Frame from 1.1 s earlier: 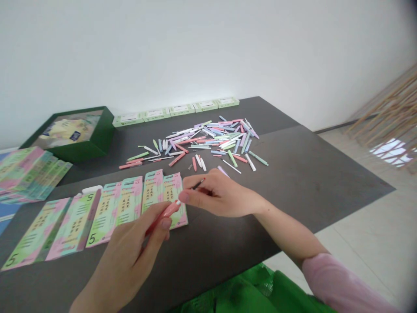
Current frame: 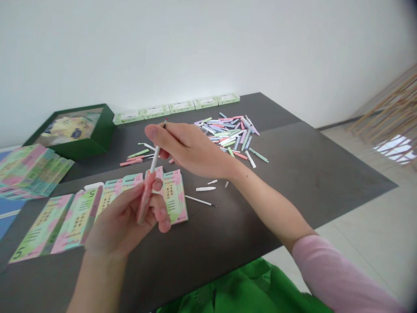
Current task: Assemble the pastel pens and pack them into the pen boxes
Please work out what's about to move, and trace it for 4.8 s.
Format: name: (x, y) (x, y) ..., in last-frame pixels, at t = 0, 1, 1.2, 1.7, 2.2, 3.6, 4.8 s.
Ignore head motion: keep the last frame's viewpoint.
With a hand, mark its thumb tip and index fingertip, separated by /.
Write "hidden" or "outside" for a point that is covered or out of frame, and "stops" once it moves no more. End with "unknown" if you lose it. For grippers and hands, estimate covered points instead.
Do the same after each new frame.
pink pen barrel: (146, 197) (117, 201) (123, 197) (134, 194) (162, 199) (161, 194) (134, 190)
white pen refill with dark tip: (157, 152) (200, 174) (197, 178) (192, 179) stops
green and pink pen box: (175, 197) (175, 197) (175, 197) (181, 190) (172, 193) stops
left hand: (148, 181)/(155, 191) (122, 190)/(125, 196) (125, 191)/(134, 192) (140, 193)/(147, 193) (158, 198)/(163, 199) (158, 196)/(166, 200) (133, 186)/(152, 201)
right hand: (135, 123)/(164, 156) (187, 168)/(191, 169) (180, 171)/(184, 170) (201, 174)/(203, 168) (188, 173)/(192, 174) (205, 170)/(203, 170) (130, 168)/(145, 185)

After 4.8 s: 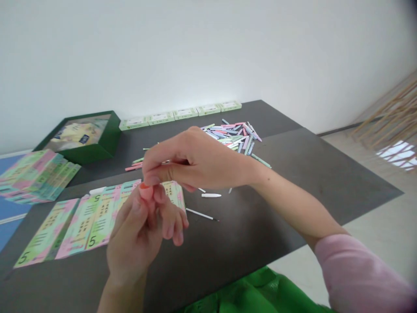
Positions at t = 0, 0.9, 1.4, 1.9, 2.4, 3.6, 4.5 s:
pink pen barrel: (147, 195) (166, 172) (164, 179) (162, 186) (160, 192) (143, 223) (139, 223)
left hand: (146, 191)/(163, 206) (173, 172)/(173, 168) (193, 175)/(191, 177) (198, 175)/(194, 173) (169, 188)/(165, 205) (133, 209)/(143, 199) (146, 223)/(151, 220)
right hand: (144, 174)/(157, 190) (201, 152)/(200, 166) (234, 175)/(234, 184) (231, 180)/(231, 186) (217, 158)/(217, 156) (187, 193)/(194, 192) (210, 170)/(215, 170)

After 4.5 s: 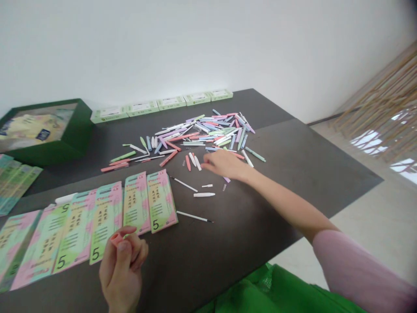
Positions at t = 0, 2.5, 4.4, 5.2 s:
pink pen barrel: (117, 240) (104, 250) (151, 227) (158, 210)
left hand: (126, 238)/(134, 232) (117, 245)/(125, 242) (160, 222)/(166, 220) (162, 213)/(168, 205)
right hand: (202, 168)/(208, 167) (171, 157)/(172, 160) (159, 228)/(152, 218) (203, 182)/(200, 185)

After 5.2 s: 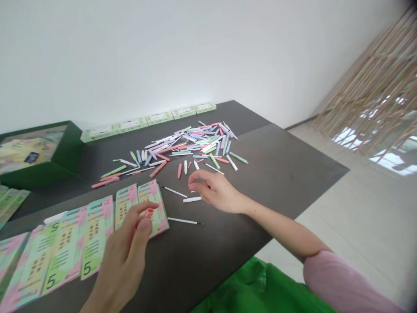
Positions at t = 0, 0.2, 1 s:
left hand: (151, 215)/(157, 210) (157, 211)/(164, 209) (184, 175)/(177, 170)
right hand: (188, 186)/(187, 189) (209, 194)/(210, 193) (224, 191)/(219, 187)

